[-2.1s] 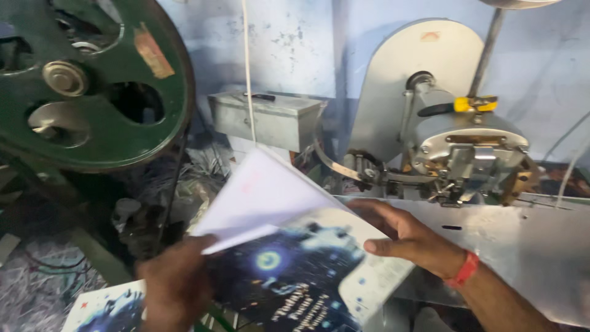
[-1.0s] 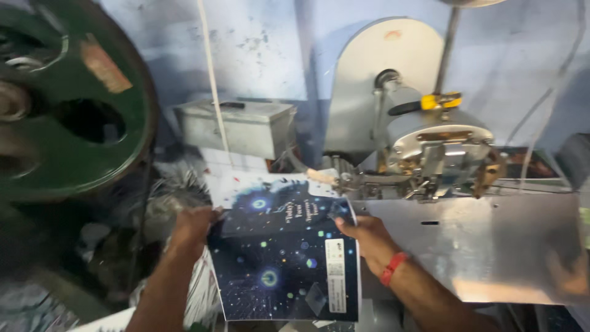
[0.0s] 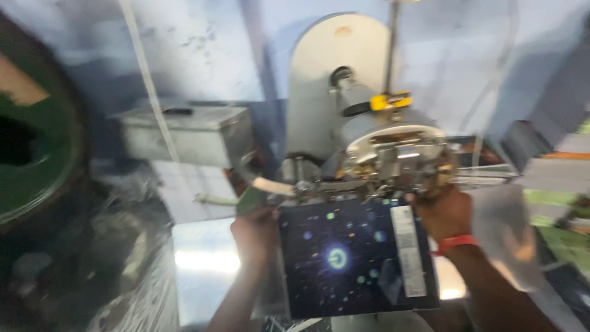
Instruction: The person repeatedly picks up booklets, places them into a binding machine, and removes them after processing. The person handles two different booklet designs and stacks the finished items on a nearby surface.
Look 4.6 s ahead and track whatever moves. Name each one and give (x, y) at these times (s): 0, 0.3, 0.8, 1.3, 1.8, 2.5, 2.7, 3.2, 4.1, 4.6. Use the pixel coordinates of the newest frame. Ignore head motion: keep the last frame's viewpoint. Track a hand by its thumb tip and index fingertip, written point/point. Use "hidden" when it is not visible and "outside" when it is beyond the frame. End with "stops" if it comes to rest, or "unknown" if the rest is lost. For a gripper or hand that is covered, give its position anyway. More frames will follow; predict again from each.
left hand: (272, 213)/(271, 207) (275, 211)/(272, 203) (279, 208)/(279, 202) (276, 210)/(279, 204) (281, 209)/(280, 202) (281, 210)/(281, 205) (278, 204)/(282, 201) (281, 207)/(271, 198) (277, 213)/(277, 206) (278, 210)/(283, 203)
right hand: (407, 197)/(419, 195) (417, 197)/(426, 184) (414, 198)/(416, 187) (411, 199)/(414, 188) (410, 200)/(413, 191) (413, 199)/(415, 192) (413, 201)/(413, 196) stops

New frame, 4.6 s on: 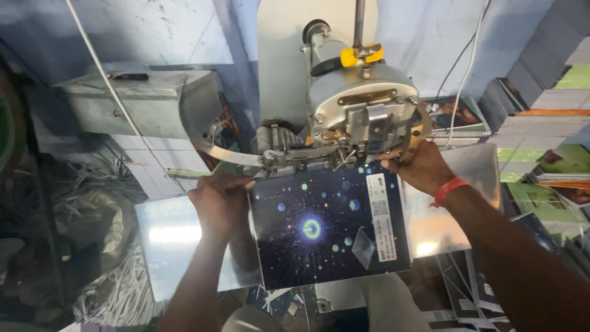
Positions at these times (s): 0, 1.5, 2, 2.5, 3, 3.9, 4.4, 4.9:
dark blue booklet with face and power-symbol cover: (330, 227) (369, 221) (378, 216) (413, 214) (514, 179) (531, 249) hidden hidden
left hand: (242, 186)/(246, 179) (283, 183)/(287, 174) (293, 180)/(299, 173) (329, 181)/(327, 168) (336, 195)/(323, 166) (328, 195)/(315, 166) (264, 257)/(255, 229) outside
right hand: (384, 165)/(379, 158) (425, 156)/(420, 147) (437, 153)/(431, 144) (453, 154)/(450, 145) (529, 142)/(552, 135) (508, 206)/(508, 197) (369, 202)/(364, 192) (305, 217)/(303, 213)

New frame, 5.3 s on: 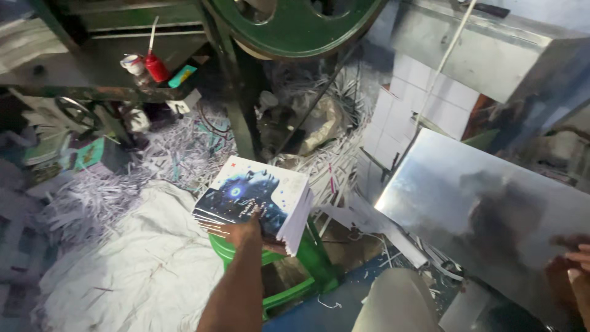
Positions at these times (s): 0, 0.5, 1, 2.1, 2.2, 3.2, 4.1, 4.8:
dark blue booklet with face and power-symbol cover: (251, 196) (240, 201) (311, 149) outside outside (364, 175) (488, 215) outside
left hand: (259, 210)/(221, 227) (226, 209)/(210, 210) (297, 183)/(282, 163) outside outside (280, 139)/(277, 134) (427, 131)/(417, 131) (515, 175)/(514, 170)
right hand: (556, 245)/(552, 237) (560, 255)/(574, 240) (515, 230)/(533, 198) outside outside outside/(562, 237) outside outside

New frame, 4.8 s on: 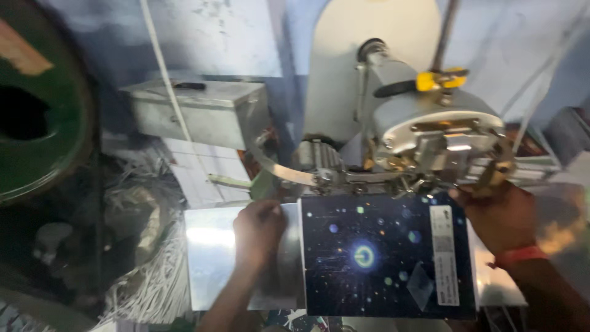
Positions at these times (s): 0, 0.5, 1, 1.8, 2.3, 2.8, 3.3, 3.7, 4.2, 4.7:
dark blue booklet with face and power-symbol cover: (387, 256) (384, 255) (378, 258) (382, 253) (384, 255) (380, 256) (437, 256) (446, 250) (481, 252) (505, 254)
left hand: (275, 209)/(275, 203) (295, 205)/(291, 197) (280, 202)/(286, 197) (297, 202)/(295, 200) (292, 204)/(291, 194) (284, 203)/(283, 194) (334, 205)/(333, 196) (347, 205)/(347, 195) (380, 208)/(378, 195) (396, 219)/(385, 193)
right hand: (449, 191)/(459, 179) (445, 195)/(447, 185) (433, 197)/(430, 187) (453, 190)/(452, 183) (450, 190)/(446, 183) (443, 191)/(442, 186) (500, 188)/(494, 179) (505, 181)/(501, 175) (546, 181)/(540, 174) (499, 216)/(504, 185)

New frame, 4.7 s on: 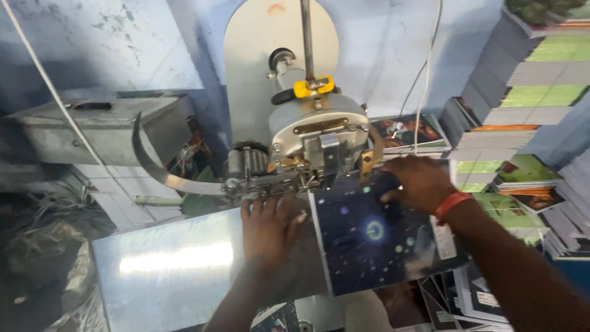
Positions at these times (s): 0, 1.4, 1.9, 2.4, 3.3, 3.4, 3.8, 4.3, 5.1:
dark blue booklet with face and power-symbol cover: (387, 231) (485, 275) stops
left hand: (299, 215)/(288, 192) (271, 241)/(265, 211) outside outside outside outside outside (117, 330)/(101, 301) outside
right hand: (386, 199)/(388, 172) (350, 218)/(345, 199) (235, 268)/(224, 254) (223, 284)/(210, 274) (158, 303)/(151, 274) (143, 309)/(139, 267) (179, 269)/(184, 251) (234, 265)/(226, 241) (208, 289)/(207, 251)

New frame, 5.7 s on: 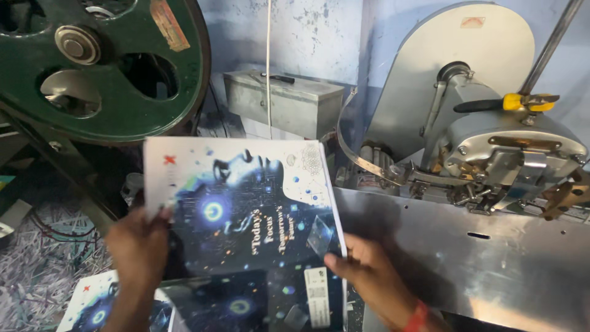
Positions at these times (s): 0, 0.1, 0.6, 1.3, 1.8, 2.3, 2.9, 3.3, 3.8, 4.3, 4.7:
dark blue booklet with face and power-symbol cover: (247, 235) (263, 236) (334, 236) (328, 228) (327, 233) (333, 228) (406, 239) (447, 249) (459, 254) (466, 259) (461, 260)
left hand: (170, 207)/(166, 208) (191, 207)/(189, 209) (269, 189)/(258, 183) (284, 189)/(271, 183) (287, 192)/(276, 179) (297, 191)/(292, 174) (350, 203)/(345, 184) (372, 207)/(368, 189) (378, 211)/(374, 190) (378, 216)/(376, 194) (354, 199)/(353, 190)
right hand: (328, 259)/(316, 242) (332, 246)/(321, 235) (396, 207)/(393, 205) (374, 218)/(374, 200) (352, 219)/(359, 186) (355, 218)/(361, 184) (416, 232)/(428, 210) (494, 223)/(503, 205) (500, 215)/(498, 207) (503, 215)/(502, 208) (508, 217)/(509, 208)

